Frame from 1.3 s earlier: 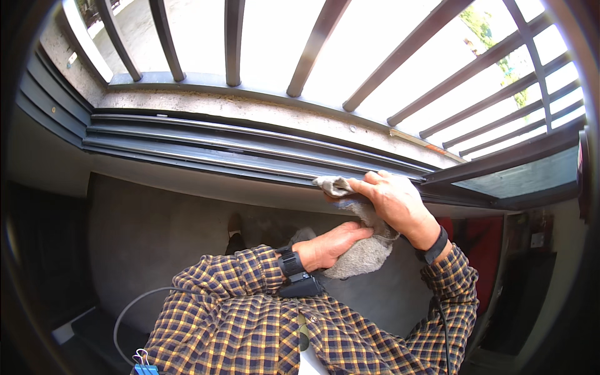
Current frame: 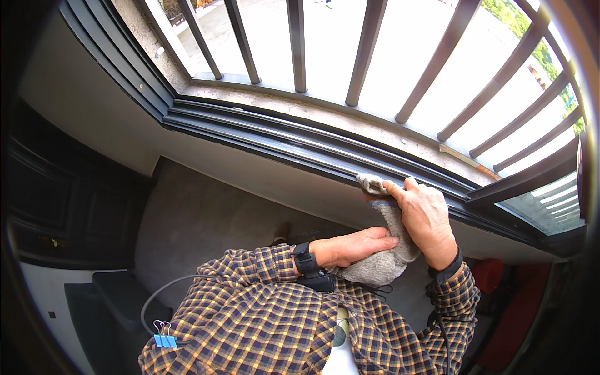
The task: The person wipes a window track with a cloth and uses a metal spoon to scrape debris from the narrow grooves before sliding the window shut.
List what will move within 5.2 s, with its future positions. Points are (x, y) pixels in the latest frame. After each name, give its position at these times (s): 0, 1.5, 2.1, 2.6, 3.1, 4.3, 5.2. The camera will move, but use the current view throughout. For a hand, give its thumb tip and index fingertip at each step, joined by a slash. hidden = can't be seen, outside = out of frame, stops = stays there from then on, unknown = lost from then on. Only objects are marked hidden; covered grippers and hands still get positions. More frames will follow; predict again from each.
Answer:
grey cloth with striped edge: (384, 239) (307, 232) (386, 257) (376, 243) (366, 263) (348, 256) (306, 247)
metal spoon: hidden (363, 198) hidden hidden hidden hidden (374, 209)
left hand: (398, 241)/(399, 249) (325, 246)/(335, 236) (399, 264)/(382, 268) (391, 254)/(392, 261) (378, 271)/(374, 275) (355, 257)/(347, 265) (321, 227)/(329, 223)
right hand: (403, 200)/(392, 182) (308, 201)/(304, 180) (416, 224)/(408, 207) (396, 211)/(395, 201) (393, 235)/(389, 217) (378, 229)/(369, 210) (328, 181)/(331, 169)

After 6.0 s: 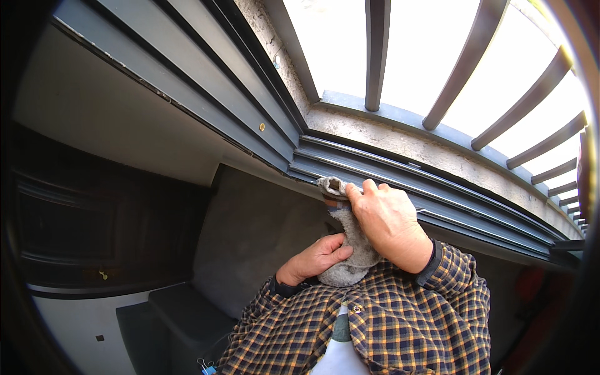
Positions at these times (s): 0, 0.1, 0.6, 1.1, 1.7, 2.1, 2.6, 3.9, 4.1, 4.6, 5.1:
grey cloth with striped edge: (351, 236) (349, 236) (353, 228) (312, 246) (248, 250) (284, 266) (288, 263) hidden hidden hidden (260, 246)
metal spoon: (415, 210) (408, 203) hidden hidden (392, 179) (364, 155) (362, 160) (413, 116) (415, 124) (398, 134) (270, 217)
left hand: (352, 248)/(363, 245) (351, 245)/(362, 241) (354, 248)/(365, 243) (289, 260)/(312, 242) (237, 249)/(241, 240) (273, 261)/(276, 260) (284, 266)/(289, 267) (275, 271)/(277, 271) (275, 271)/(277, 272) (274, 267)/(274, 268) (252, 255)/(256, 246)
right hand: (362, 206)/(358, 191) (352, 201)/(352, 189) (371, 203)/(360, 182) (349, 231)/(336, 214) (398, 173)/(371, 175) (366, 157)/(365, 152) (369, 158)/(363, 152) (402, 86)/(400, 85) (396, 92)/(397, 95) (378, 91)/(379, 89) (290, 218)/(290, 210)

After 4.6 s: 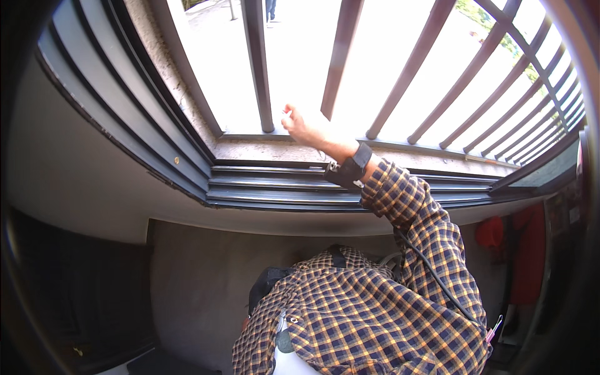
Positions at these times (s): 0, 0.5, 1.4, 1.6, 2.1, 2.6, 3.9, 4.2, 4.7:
grey cloth with striped edge: hidden (230, 297) (241, 278) (248, 273) (297, 247) (317, 192) (274, 165) (278, 164) (266, 172)
metal spoon: (319, 150) (214, 268) (272, 296) (269, 295) (280, 300) (270, 302) (283, 311) (290, 305) (284, 308)
left hand: (259, 314)/(261, 314) (226, 308)/(227, 299) (216, 294)/(217, 254) (207, 286)/(209, 244) (244, 285)/(249, 236) (269, 288)/(280, 256) (273, 310)/(277, 299) (278, 305)/(282, 294) (268, 307)/(269, 298)
right hand: (285, 117)/(287, 114) (233, 263)/(230, 257) (285, 319)/(239, 274) (301, 292)/(268, 260) (367, 239)/(306, 219) (319, 193)/(316, 151) (278, 156)/(259, 137) (275, 160)/(271, 146) (269, 163)/(250, 149)

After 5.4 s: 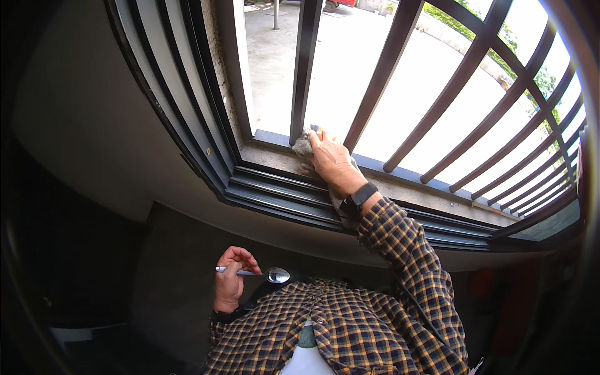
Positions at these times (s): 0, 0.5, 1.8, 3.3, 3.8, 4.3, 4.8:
grey cloth with striped edge: (309, 150) (352, 170) (396, 188) (414, 177) (419, 165) (444, 153) (439, 167)
metal spoon: (253, 273) (247, 269) (205, 221) (184, 176) (193, 180) hidden hidden
left hand: (238, 260)/(244, 253) (233, 261)/(237, 254) (208, 209)/(212, 203) (183, 172)/(184, 168) (194, 176)/(193, 172) (174, 192)/(173, 185) (190, 188)/(190, 184)
right hand: (317, 150)/(315, 130) (351, 154)/(352, 149) (417, 190)/(416, 178) (423, 161)/(423, 146) (426, 156)/(429, 153) (444, 148)/(448, 146) (444, 157)/(447, 158)

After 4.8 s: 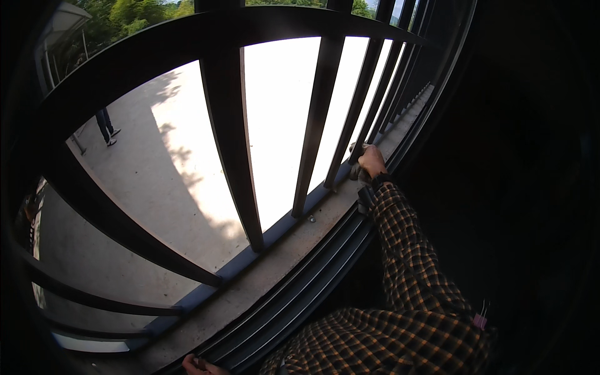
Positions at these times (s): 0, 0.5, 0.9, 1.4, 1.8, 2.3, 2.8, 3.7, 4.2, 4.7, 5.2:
grey cloth with striped edge: (359, 167) (365, 180) (340, 185) (438, 183) (398, 204) (374, 194) (256, 281) (303, 323) (317, 303) (262, 346) (250, 348)
metal spoon: hidden hidden (191, 365) (186, 368) (182, 365) (172, 359) (152, 313) hidden hidden hidden hidden
left hand: (196, 360)/(193, 357) (193, 367)/(190, 364) (190, 362)/(188, 359) (186, 364)/(185, 361) (182, 366)/(178, 359) (169, 357)/(165, 350) (144, 323)/(144, 319) (295, 331)/(293, 323) (298, 331)/(283, 313) (262, 354)/(254, 344) (253, 356)/(244, 348)
right hand: (357, 157)/(360, 154) (370, 165)/(373, 156) (334, 175)/(329, 165) (454, 185)/(465, 170) (408, 199)/(415, 184) (373, 203)/(388, 179) (264, 290)/(266, 257) (321, 319)/(305, 307) (336, 309)/(321, 288) (304, 297)/(296, 290) (289, 237)/(282, 238)

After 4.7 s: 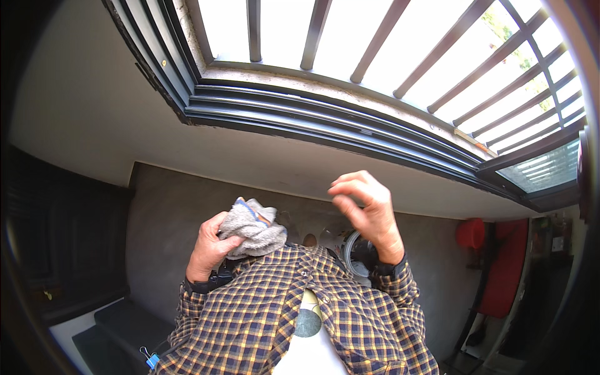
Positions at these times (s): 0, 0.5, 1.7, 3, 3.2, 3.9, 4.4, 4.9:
grey cloth with striped edge: (251, 229) (237, 225) (245, 185) (225, 219) (232, 223) stops
metal spoon: hidden hidden (201, 200) (391, 167) (380, 159) (365, 171) (371, 176) (359, 164)
left hand: (246, 238)/(245, 223) (235, 235)/(231, 221) (216, 198)/(227, 162) (213, 227)/(209, 200) (219, 230)/(218, 205) (222, 233)/(219, 211) (222, 233)/(220, 211) (227, 235)/(225, 215)
right hand: (335, 202)/(334, 189) (358, 135)/(353, 130) (251, 253)/(244, 223) (375, 166)/(369, 162) (364, 159)/(360, 157) (347, 166)/(347, 162) (354, 171)/(355, 169) (341, 158)/(340, 155)

